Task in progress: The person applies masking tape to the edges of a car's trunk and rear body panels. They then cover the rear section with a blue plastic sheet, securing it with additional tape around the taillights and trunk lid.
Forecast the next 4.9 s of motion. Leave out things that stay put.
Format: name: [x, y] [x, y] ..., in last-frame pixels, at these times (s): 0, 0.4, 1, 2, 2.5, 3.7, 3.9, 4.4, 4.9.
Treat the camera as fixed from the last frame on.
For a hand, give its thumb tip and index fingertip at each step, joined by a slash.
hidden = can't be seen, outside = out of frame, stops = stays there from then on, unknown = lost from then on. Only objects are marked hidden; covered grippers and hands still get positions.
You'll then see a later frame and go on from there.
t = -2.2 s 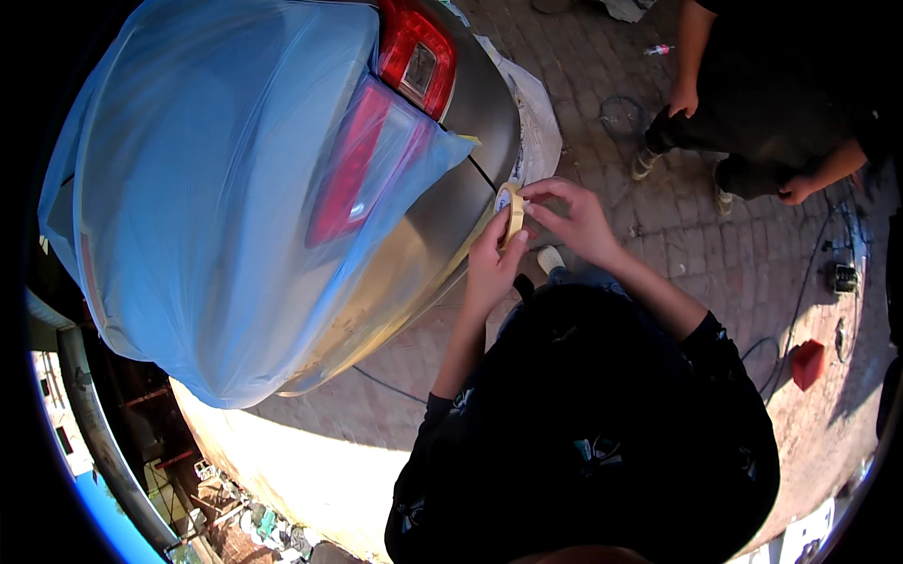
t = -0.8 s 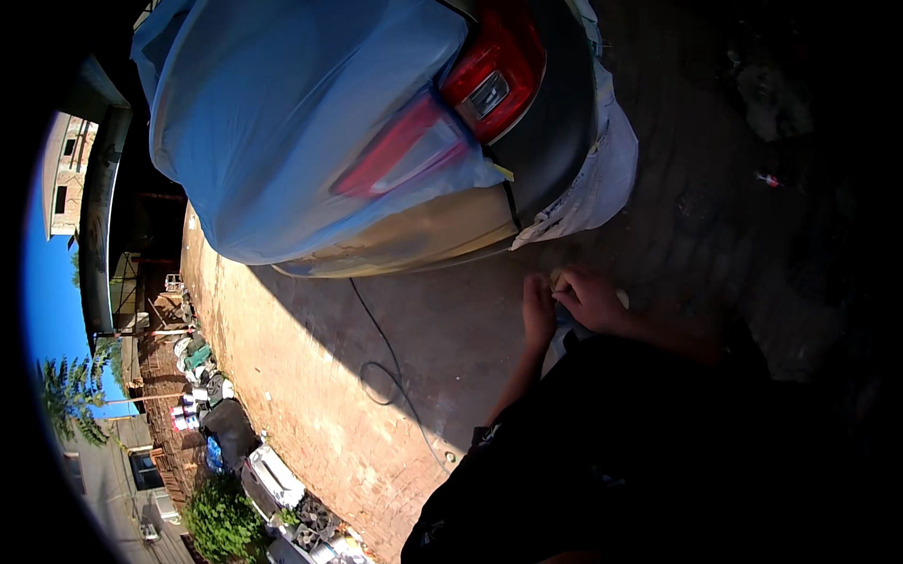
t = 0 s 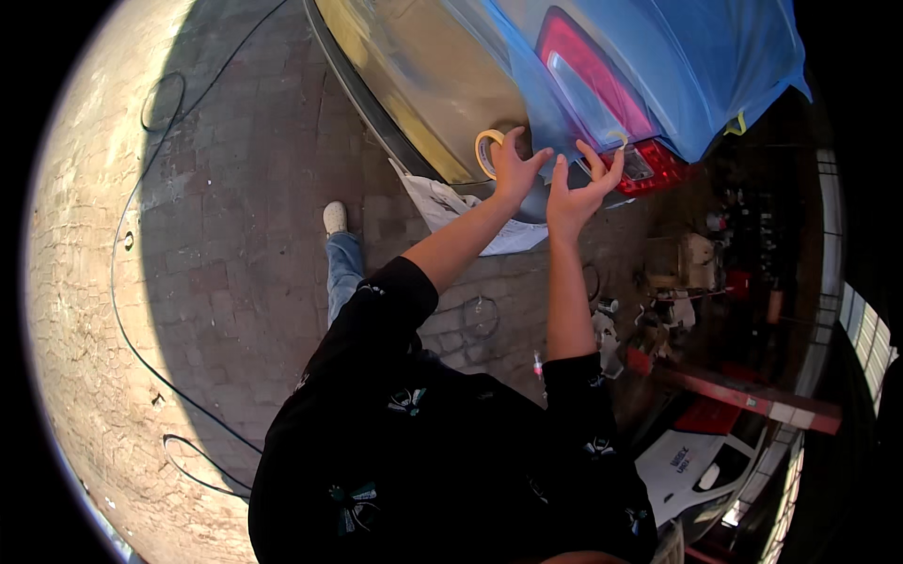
roll of masking tape: [492, 152] [543, 150] [510, 199] [519, 122] [604, 127] [629, 164] [631, 163] [640, 182] [551, 74]
blue plastic sheet: [663, 63] [643, 21] [648, 22] [571, 11] [682, 7] stops
short strip of masking tape: [622, 144] [580, 66] [636, 94] [623, 235] [522, 197] [554, 118] [562, 123] [550, 123] [571, 154]
left hand: [543, 149]/[520, 131] [575, 149]/[571, 148] [551, 195]/[546, 173] [519, 162]/[535, 166] [568, 143]/[590, 172] [584, 152]/[591, 157] [585, 149]/[593, 156] [600, 171]/[610, 188] [532, 110]/[551, 126]
right hand: [556, 158]/[618, 149] [548, 135]/[593, 78] [592, 137]/[644, 103] [569, 225]/[619, 239] [478, 182]/[519, 205] [545, 111]/[549, 124] [551, 111]/[553, 126] [545, 110]/[547, 131] [603, 181]/[578, 136]

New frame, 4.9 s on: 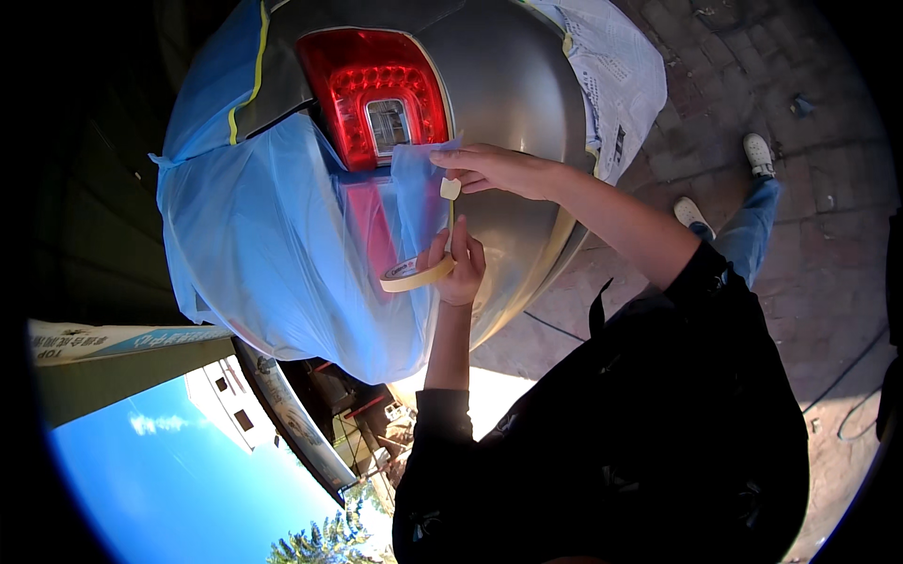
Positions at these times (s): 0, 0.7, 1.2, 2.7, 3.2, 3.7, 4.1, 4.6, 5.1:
roll of masking tape: [418, 272] [397, 243] hidden [476, 224] [457, 271] [436, 288] [427, 286] [424, 286] [428, 279]
blue plastic sheet: [275, 240] [280, 240] [247, 143] [323, 230] [349, 272] [333, 290] [346, 303] stops
short strip of masking tape: [450, 188] [465, 146] [450, 139] [394, 239] [391, 191] [330, 102] [465, 258] [410, 228] [404, 231]
left hand: [456, 232]/[450, 216] [445, 208]/[413, 195] [475, 213]/[433, 216] [468, 202]/[461, 201] [451, 237]/[411, 246] [427, 241]/[418, 247] [418, 239]/[408, 248] [414, 239]/[405, 252] [421, 231]/[404, 249]
right hand: [432, 152]/[432, 174] [443, 119]/[439, 139] [430, 113]/[428, 135] [439, 238]/[392, 235] [428, 184]/[385, 187] [380, 132]/[342, 96] [473, 255]/[445, 251] [428, 227]/[392, 229] [422, 227]/[385, 232]

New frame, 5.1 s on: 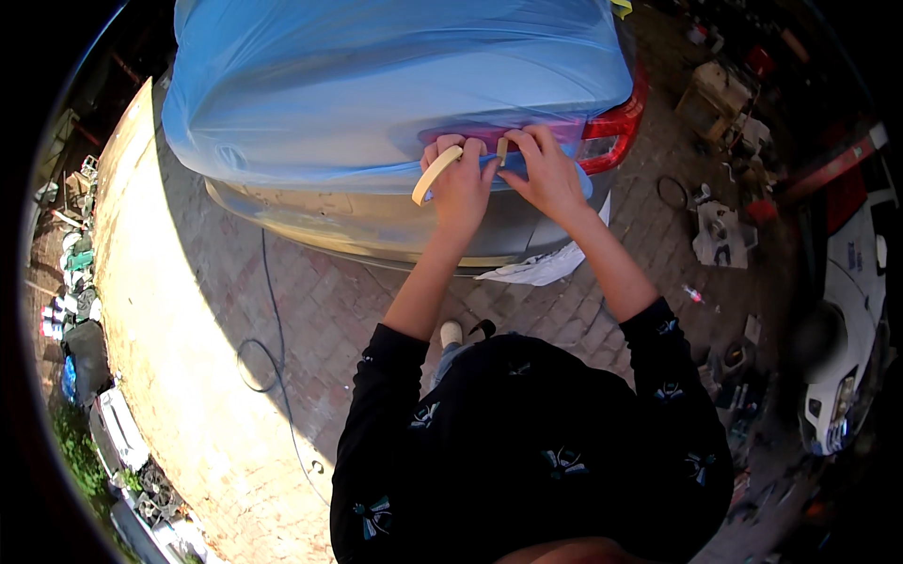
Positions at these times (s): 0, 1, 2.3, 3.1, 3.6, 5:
roll of masking tape: [436, 173] [430, 178] [564, 323] [567, 331] [567, 339] [565, 343]
blue plastic sheet: [388, 85] [422, 4] [673, 35] stops
left hand: [494, 162]/[481, 150] [490, 168]/[476, 151] [566, 355]/[574, 359] [576, 338]/[572, 330] [570, 347]/[567, 342] [571, 350]/[570, 341]
right hand: [509, 168]/[512, 137] [511, 131]/[536, 108] [582, 329]/[582, 326] [618, 308]/[615, 312] [815, 420]/[800, 404] [808, 430]/[790, 434]

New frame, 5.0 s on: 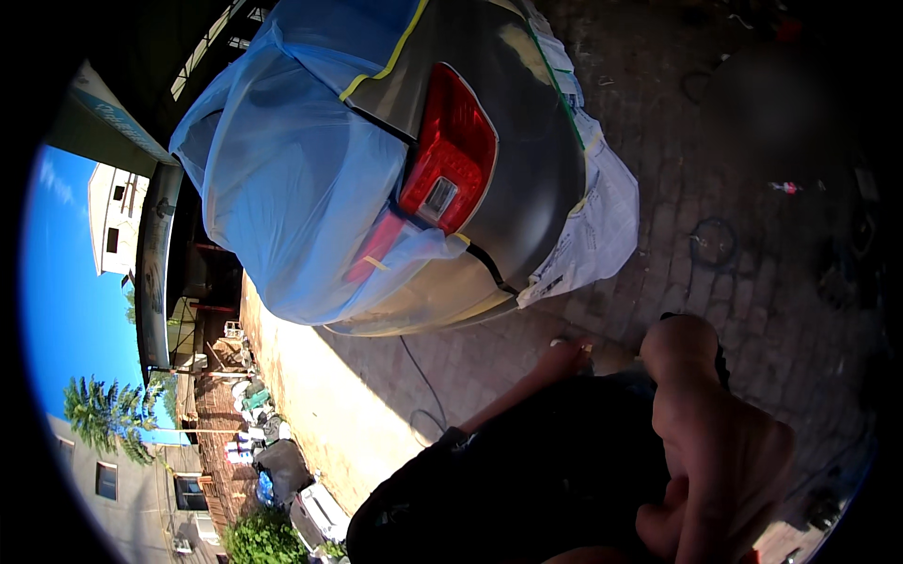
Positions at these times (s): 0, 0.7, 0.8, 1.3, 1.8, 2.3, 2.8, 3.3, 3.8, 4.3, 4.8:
roll of masking tape: [583, 348] [588, 359] [594, 360] [581, 366] [545, 410] [520, 452] [481, 442] [409, 411] [376, 398] [357, 404] [333, 383]
short strip of masking tape: hidden hidden hidden hidden hidden hidden hidden [407, 403] [375, 391] [315, 385] [277, 318]
left hand: [588, 353]/[591, 343] [589, 366]/[594, 350] [591, 372]/[595, 354] [582, 372]/[583, 350] [545, 417]/[545, 400] [520, 460]/[515, 444] [480, 448]/[472, 436] [410, 409]/[410, 403] [379, 394]/[383, 392] [350, 402]/[353, 398] [328, 382]/[330, 376]
right hand: [692, 550]/[684, 527] [664, 546]/outside [670, 547]/[643, 539] [583, 363]/[594, 350] [548, 407]/[553, 400] [520, 443]/[525, 439] [478, 434]/[481, 429] [402, 401]/[405, 397] [368, 392]/[370, 389] [314, 383]/[314, 382] [280, 322]/[276, 317]

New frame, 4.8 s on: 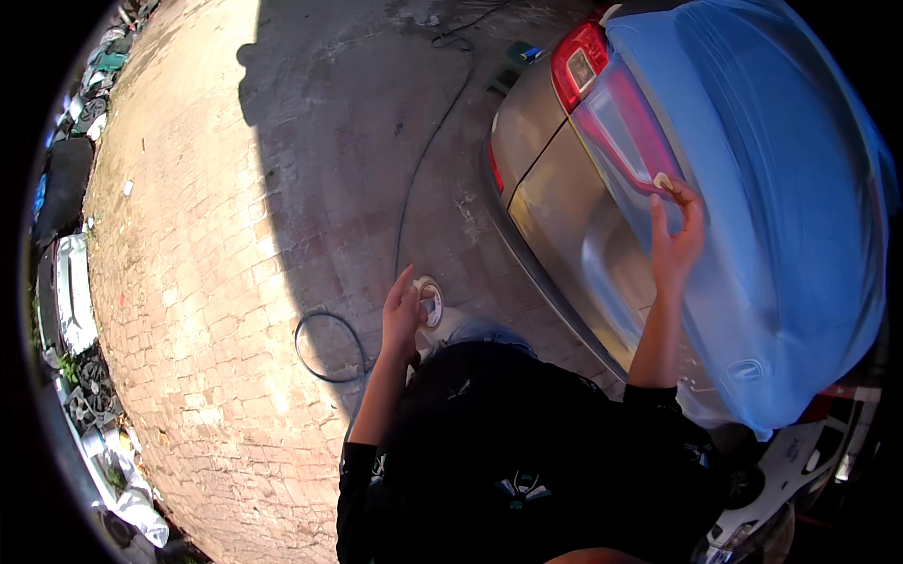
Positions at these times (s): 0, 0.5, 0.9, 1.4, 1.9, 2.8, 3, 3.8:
roll of masking tape: [427, 303] [396, 160] [442, 65] [542, 21] [589, 9] [650, 34] [652, 41] [654, 47]
blue plastic sheet: [762, 204] [762, 204] [762, 204] [762, 204] [762, 204] [716, 30] [724, 28] [726, 35]
short strip of masking tape: [662, 180] [655, 48] [678, 52] [658, 54] [651, 60] [727, 11] [746, 2] [751, 11]
left hand: [413, 287]/[409, 267] [397, 149]/[402, 131] [448, 69]/[468, 66] [546, 36]/[559, 40] [591, 29]/[609, 28] [642, 48]/[676, 41] [645, 54]/[679, 47] [649, 58]/[681, 51]
right hand: [656, 198]/[669, 184] [625, 81]/[656, 51] [633, 78]/[675, 47] [625, 85]/[655, 40] [614, 79]/[651, 42] [696, 21]/[727, 10] [721, 19]/[742, 0] [749, 30]/[749, 6]

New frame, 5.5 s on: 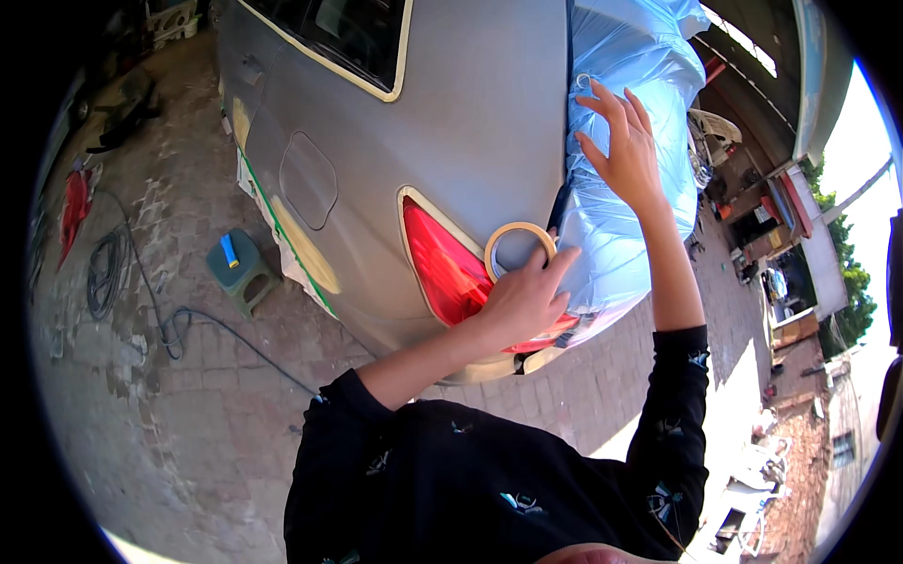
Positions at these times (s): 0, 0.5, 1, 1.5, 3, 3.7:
roll of masking tape: [521, 255] [520, 256] [512, 258] [512, 258] [505, 254] [507, 234]
blue plastic sheet: [631, 155] [628, 170] [623, 218] [601, 215] [641, 156] [641, 156]
short strip of masking tape: [584, 80] [588, 90] [725, 243] hidden hidden hidden
left hand: [560, 297]/[570, 252] [560, 297]/[572, 254] [550, 300]/[567, 255] [538, 292]/[565, 251] [545, 286]/[548, 232] [547, 258]/[558, 206]
right hand: [585, 130]/[597, 84] [588, 143]/[595, 94] [676, 251]/[715, 250] [563, 360]/[553, 359] [518, 371]/[516, 360] [520, 375]/[514, 365]

